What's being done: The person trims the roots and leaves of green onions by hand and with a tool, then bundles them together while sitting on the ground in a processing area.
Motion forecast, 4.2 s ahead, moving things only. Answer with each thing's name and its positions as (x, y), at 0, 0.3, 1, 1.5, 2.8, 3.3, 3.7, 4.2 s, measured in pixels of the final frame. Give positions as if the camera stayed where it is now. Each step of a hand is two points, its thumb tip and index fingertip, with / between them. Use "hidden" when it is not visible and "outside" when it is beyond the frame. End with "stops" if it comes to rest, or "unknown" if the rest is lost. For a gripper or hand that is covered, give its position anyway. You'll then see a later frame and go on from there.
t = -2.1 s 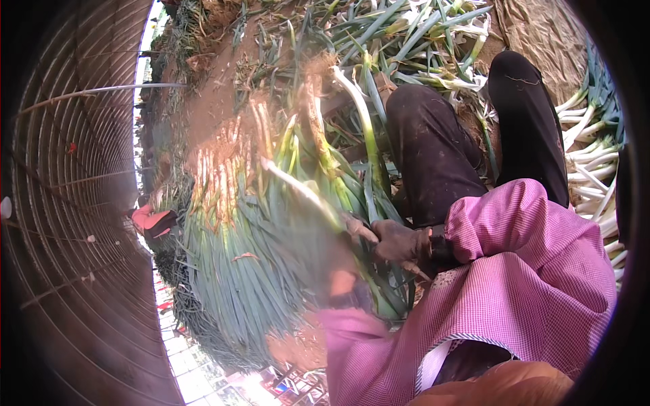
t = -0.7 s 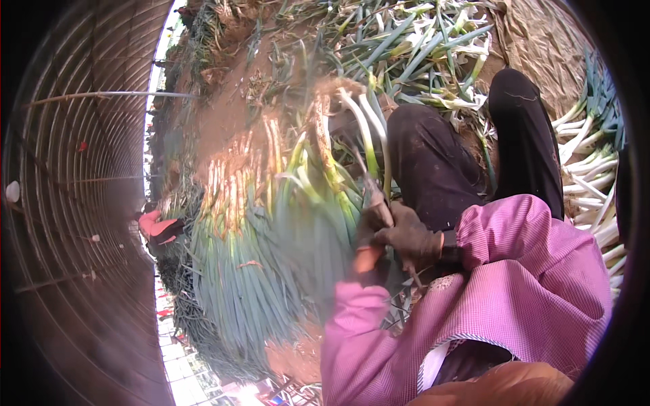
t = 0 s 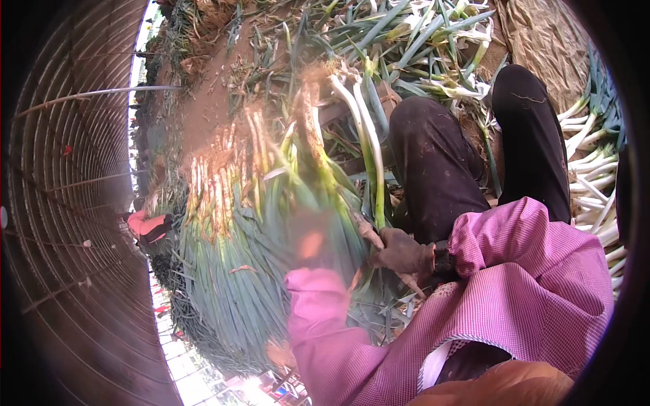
peeling tool with metal nozzle: (370, 234) (366, 238) (362, 237) (358, 226) (358, 193) (332, 174) (311, 154) (345, 229)
thick bunch of green onions: (326, 175) (319, 179) (312, 186) (327, 208) (341, 218) (349, 233) (349, 232) (304, 214)
left hand: (326, 214)/(315, 214) (316, 211)/(301, 210) (326, 197)/(311, 199) (356, 236)/(342, 232) (363, 240)/(349, 237) (373, 248)/(358, 246) (371, 256)/(357, 255) (334, 239)/(312, 223)
right hand: (371, 264)/(374, 251) (370, 266)/(371, 251) (370, 261)/(374, 248) (364, 254)/(356, 239) (354, 218)/(356, 211) (334, 196)/(335, 191) (316, 180)/(303, 160) (352, 260)/(356, 241)

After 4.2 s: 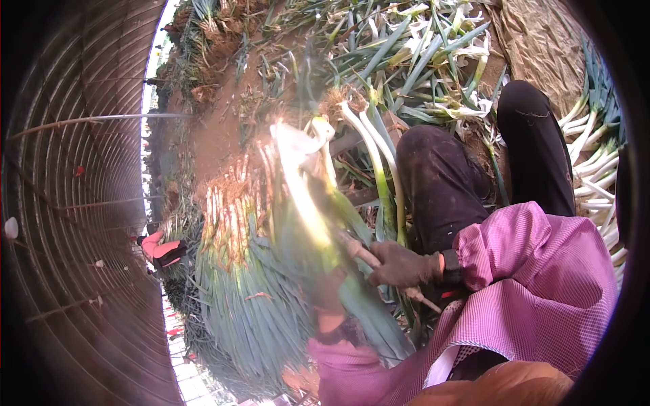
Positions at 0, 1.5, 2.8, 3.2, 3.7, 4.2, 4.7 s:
peeling tool with metal nozzle: (361, 253) (363, 220) (364, 258) (366, 254) (369, 256) (361, 239) (351, 238)
thick bunch of green onions: (321, 239) (374, 286) (397, 212) stops
green onion with loose skin: hidden hidden (334, 212) (336, 217) (343, 225) (355, 255) (362, 270)
left hand: (350, 262)/(329, 246) (400, 315)/(394, 295) (346, 232)/(329, 228) (347, 225)/(332, 221) (359, 257)/(345, 251) (378, 287)/(369, 278) (383, 293)/(376, 284)
right hand: (367, 282)/(371, 264) (372, 251)/(361, 244) (370, 283)/(374, 277) (371, 276)/(373, 275) (370, 277)/(375, 269) (357, 257)/(363, 249) (349, 254)/(346, 233)

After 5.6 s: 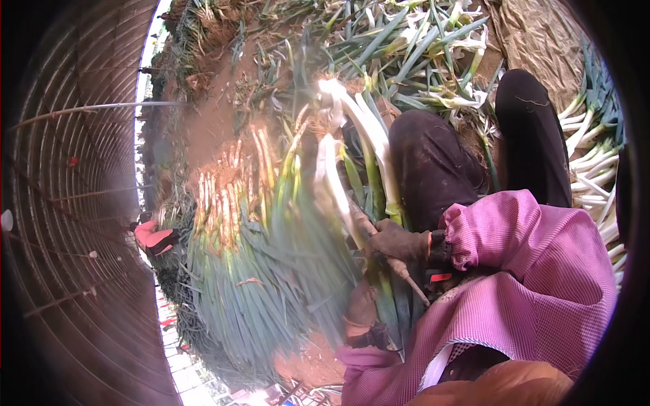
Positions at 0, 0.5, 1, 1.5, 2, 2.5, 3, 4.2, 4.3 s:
peeling tool with metal nozzle: (366, 224) (373, 220) (376, 175) (365, 130) (367, 197) (370, 196) (363, 205) (368, 271) (369, 267)
green onion with loose skin: (357, 239) (347, 204) (371, 200) hidden hidden hidden hidden hidden hidden
left hand: (377, 283)/(380, 264) (370, 227)/(352, 208) (402, 230)/(375, 216) (403, 238)/(386, 220) (348, 182)/(328, 191) (336, 178)/(317, 174) (289, 163)/(278, 162) (351, 246)/(339, 241) (351, 246)/(339, 241)
right hand: (367, 250)/(370, 245) (378, 251)/(381, 234) (374, 208)/(375, 203) (352, 150)/(353, 148) (364, 224)/(365, 216) (367, 225)/(368, 218) (356, 233)/(353, 225) (379, 296)/(385, 292) (378, 295)/(383, 290)

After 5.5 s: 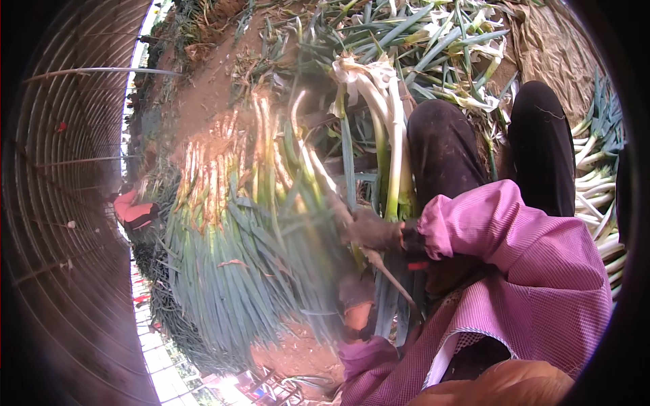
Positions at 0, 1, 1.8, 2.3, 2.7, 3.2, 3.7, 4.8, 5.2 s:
peeling tool with metal nozzle: (344, 215) (346, 211) (372, 199) (344, 189) (352, 250) stops
thin green onion: (351, 246) (347, 265) (383, 195) (360, 233) stops
small green onion: (310, 178) (310, 178) (310, 178) (310, 178) (318, 198) (334, 233) (337, 244) (328, 235) (335, 249)
left hand: (370, 262)/(356, 257) (346, 284)/(355, 272) (381, 242)/(382, 234) (343, 189)/(337, 194) (337, 221)/(331, 227) (362, 266)/(355, 270) (362, 274)/(357, 276) (340, 225)/(326, 220) (352, 264)/(341, 260)
right hand: (343, 233)/(346, 226) (349, 230)/(340, 220) (372, 232)/(372, 222) (347, 215)/(342, 209) (359, 274)/(364, 266) (355, 278)/(360, 269) (355, 274)/(359, 268) stops

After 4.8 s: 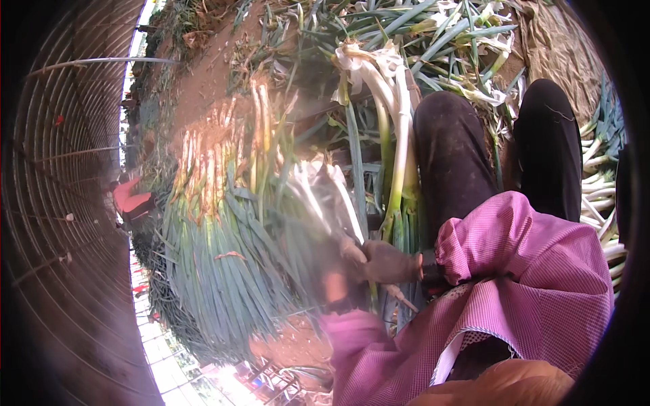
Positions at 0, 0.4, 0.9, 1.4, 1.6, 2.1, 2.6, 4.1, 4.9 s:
peeling tool with metal nozzle: (351, 251) (350, 247) (359, 234) (369, 232) (378, 220) (412, 170) (500, 159) stops
thin green onion: (359, 233) (359, 233) (356, 253) (358, 267) (358, 250) (364, 224) (418, 256) (488, 182) (600, 282)
small green onion: (327, 228) (335, 243) (350, 256) (353, 271) (355, 254) hidden hidden hidden hidden
left hand: (339, 217)/(325, 212) (352, 257)/(340, 253) (367, 264)/(358, 261) (375, 266)/(367, 262) (374, 252)/(361, 242) (378, 229)/(367, 217) (424, 280)/(418, 262) (436, 274)/(430, 261) (445, 179)/(427, 166)
right hand: (352, 264)/(355, 256) (355, 267)/(358, 261) (360, 262)/(362, 258) (377, 262)/(372, 256) (383, 256)/(382, 237) (410, 204)/(409, 193) (485, 119)/(490, 107) (461, 241)/(459, 228) unknown

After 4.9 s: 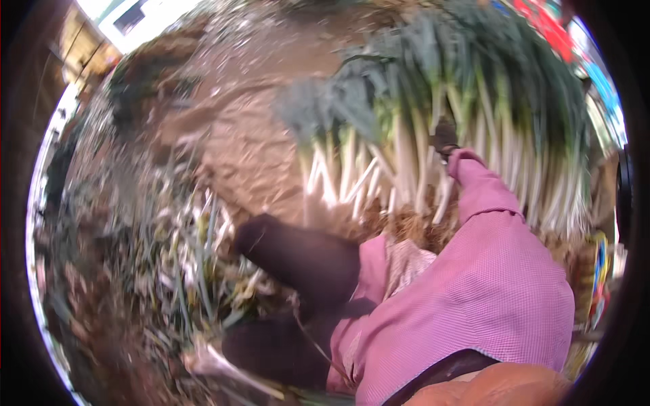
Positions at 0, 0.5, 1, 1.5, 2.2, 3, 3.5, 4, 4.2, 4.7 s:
thick bunch of green onions: (266, 389) (272, 391) (261, 390) (256, 382) (253, 386) (231, 393) (251, 394) (253, 391) (264, 395) (252, 387)
thin green onion: (443, 142) (369, 161) hidden hidden hidden hidden hidden hidden hidden hidden
left hand: (288, 355)/(277, 360) (295, 386)/(291, 391) (288, 388)/(284, 394) (291, 369)/(282, 376) (283, 376)/(278, 384) (287, 372)/(273, 371) (271, 381)/(264, 384) (291, 385)/(298, 387) (297, 386)/(302, 390) (302, 368)/(302, 375)
right hand: (432, 123)/(440, 115) (357, 149)/(347, 136) (233, 294)/(219, 297) (205, 328)/(203, 322) (228, 344)/(235, 340) (225, 389)/(223, 373) (201, 345)/(166, 322) (165, 286)/(165, 279) (159, 272)/(153, 268) (207, 340)/(180, 328)

